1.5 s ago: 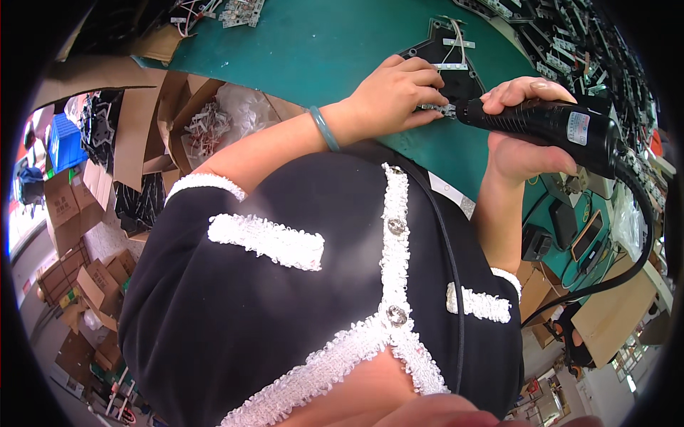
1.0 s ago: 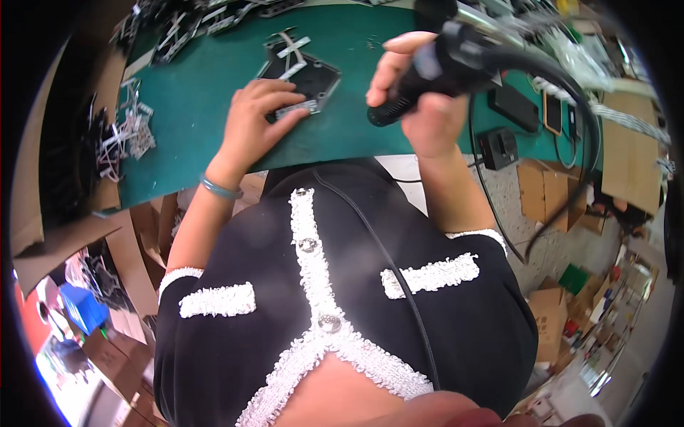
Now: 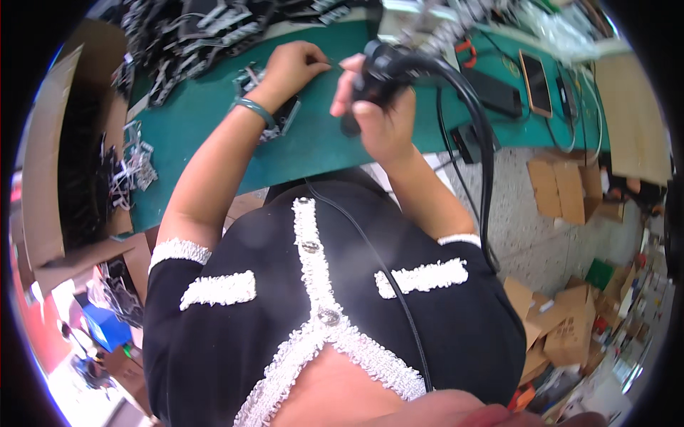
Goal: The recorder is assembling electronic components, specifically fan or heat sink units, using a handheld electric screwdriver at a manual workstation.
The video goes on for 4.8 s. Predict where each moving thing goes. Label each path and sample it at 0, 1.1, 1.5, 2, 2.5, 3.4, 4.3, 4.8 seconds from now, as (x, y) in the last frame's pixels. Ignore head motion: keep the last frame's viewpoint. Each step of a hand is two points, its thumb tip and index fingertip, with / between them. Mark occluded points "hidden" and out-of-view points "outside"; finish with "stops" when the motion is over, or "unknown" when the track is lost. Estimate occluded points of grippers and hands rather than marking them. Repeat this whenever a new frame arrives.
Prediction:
black electric screwdriver: (372, 83) (389, 83) (402, 57) (404, 54) (345, 35) (341, 25) (314, 42) (359, 49)
small black box with cable: (470, 142) (470, 142) (470, 142) (472, 143) (494, 152) (474, 136) (471, 134) (514, 137)
left hand: (327, 67)/(323, 62) (313, 138)/(313, 131) (355, 126)/(360, 91) (335, 116)/(337, 87) (308, 119)/(309, 87) (310, 120)/(309, 89) (293, 116)/(291, 88) (302, 122)/(299, 95)
right hand: (352, 103)/(346, 65) (485, 111)/(385, 24) (342, 109)/(376, 46) (442, 154)/(440, 172) (481, 168)/(470, 170) (450, 154)/(443, 146) (456, 144)/(497, 125) (542, 153)/(514, 135)

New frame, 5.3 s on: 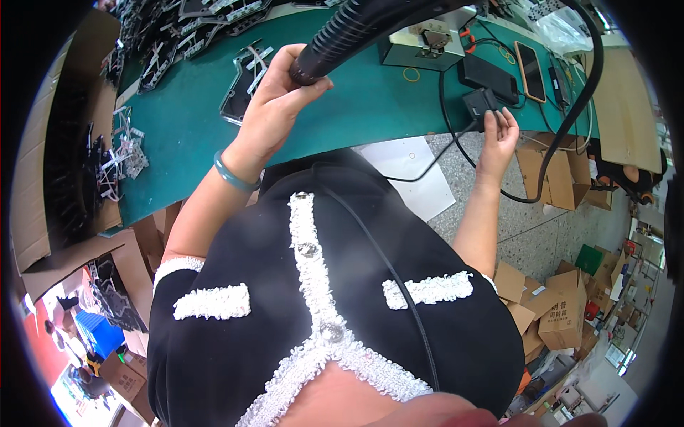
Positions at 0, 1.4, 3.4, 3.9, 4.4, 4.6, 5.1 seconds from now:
black electric screwdriver: (363, 21) (395, 26) (437, 62) (447, 68) (367, 20) (308, 29) (299, 34)
black plate with white strips and wires: (245, 89) (290, 97) (290, 95) (290, 95) (289, 89) (292, 95) (285, 96)
small black box with cable: (483, 108) (468, 107) stops
left hand: (323, 83)/(322, 56) (272, 133)/(274, 111) unknown
right hand: (496, 114)/(503, 110) (432, 50)/outside (435, 84)/(408, 21) (465, 79)/(435, 22) (414, 20)/outside (347, 25)/outside (372, 29)/outside

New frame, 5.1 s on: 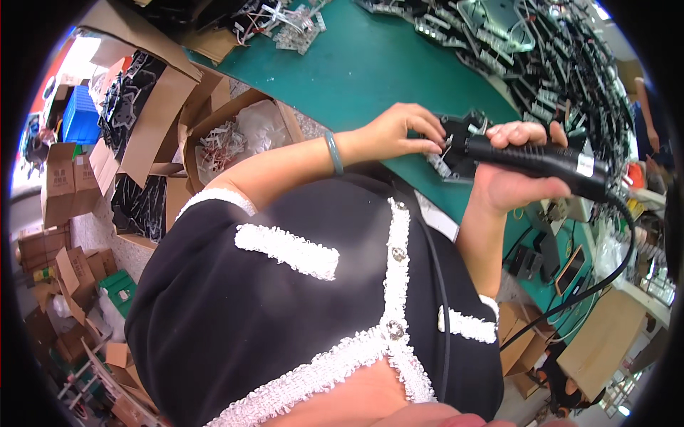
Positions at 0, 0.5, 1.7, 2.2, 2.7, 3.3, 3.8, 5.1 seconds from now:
black electric screwdriver: (540, 161) (579, 212) (616, 277) (607, 258) (642, 240) (495, 115) (462, 112) (545, 220)
black plate with white strips and wires: (457, 147) (463, 146) (456, 130) (442, 125) (449, 133) (451, 126) (452, 126) (454, 132)
left hand: (435, 155)/(439, 146) (434, 156)/(433, 155) (429, 157)/(433, 152) (423, 149)/(429, 146) (419, 160)/(439, 136) (421, 152)/(442, 135) (420, 155)/(441, 137) (430, 159)/(445, 144)
right hand: (567, 210)/(555, 125) (560, 208)/(543, 126) (556, 236)/(558, 159) (547, 223)/(545, 143) (561, 220)/(553, 144) (554, 168)/(529, 100) (534, 167)/(511, 104) (562, 241)/(562, 202)

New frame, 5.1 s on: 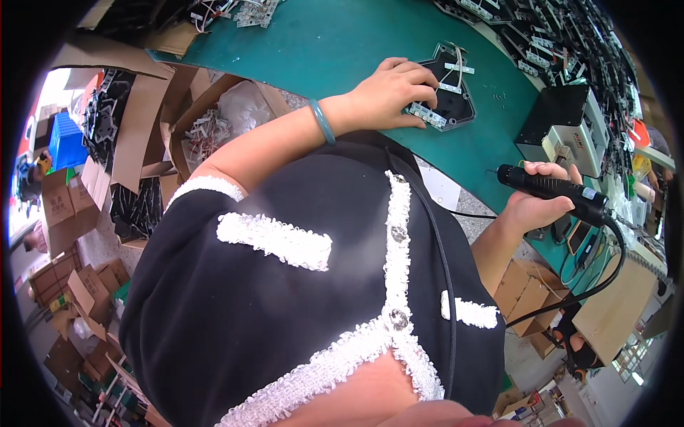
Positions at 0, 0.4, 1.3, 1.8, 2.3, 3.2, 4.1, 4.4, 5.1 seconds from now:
black electric screwdriver: (554, 191) (550, 188) (571, 256) stops
black plate with white strips and wires: (444, 91) (440, 98) (443, 97) (420, 86) (419, 82) (422, 84) (414, 80) stops
phone in orange case: (584, 234) (584, 234) (584, 234) (584, 234) (584, 234) (584, 234) (586, 236) (600, 238) (601, 232)
left hand: (420, 122)/(434, 104) (410, 128)/(419, 116) (430, 93)/(434, 86) (397, 90)/(415, 84) (396, 102)/(418, 94) (414, 111)/(422, 100) (506, 112)/(540, 98) (592, 202)/(605, 203) (570, 224)/(587, 227)
right hand: (572, 210)/(570, 164) (556, 189)/(561, 159) (442, 161)/(454, 149) (432, 122)/(428, 111) (430, 120)/(427, 109) (433, 130)/(433, 116) (543, 237)/(566, 215) (568, 239)/(591, 223) (585, 231)/(608, 208)

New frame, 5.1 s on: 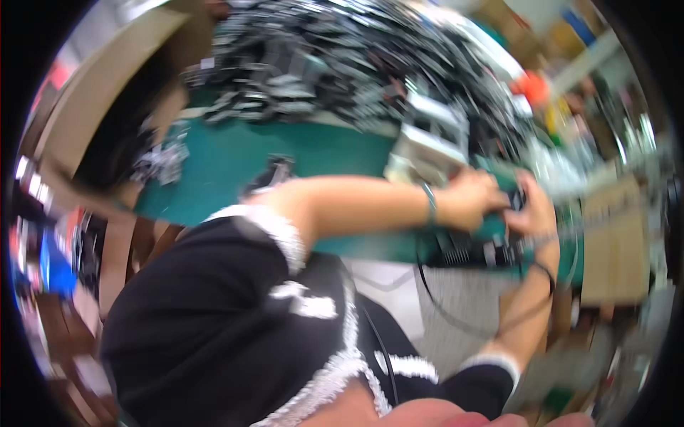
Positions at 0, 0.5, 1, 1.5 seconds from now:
phone in orange case: (516, 200) (514, 221) (512, 238) (515, 197)
left hand: (483, 220)/(504, 209) (477, 215)/(503, 206) (319, 52)/(328, 31) (250, 44)/(238, 27)
right hand: (505, 214)/(513, 175) (505, 219)/(524, 193) (493, 240)/(515, 222) (500, 225)/(510, 204)

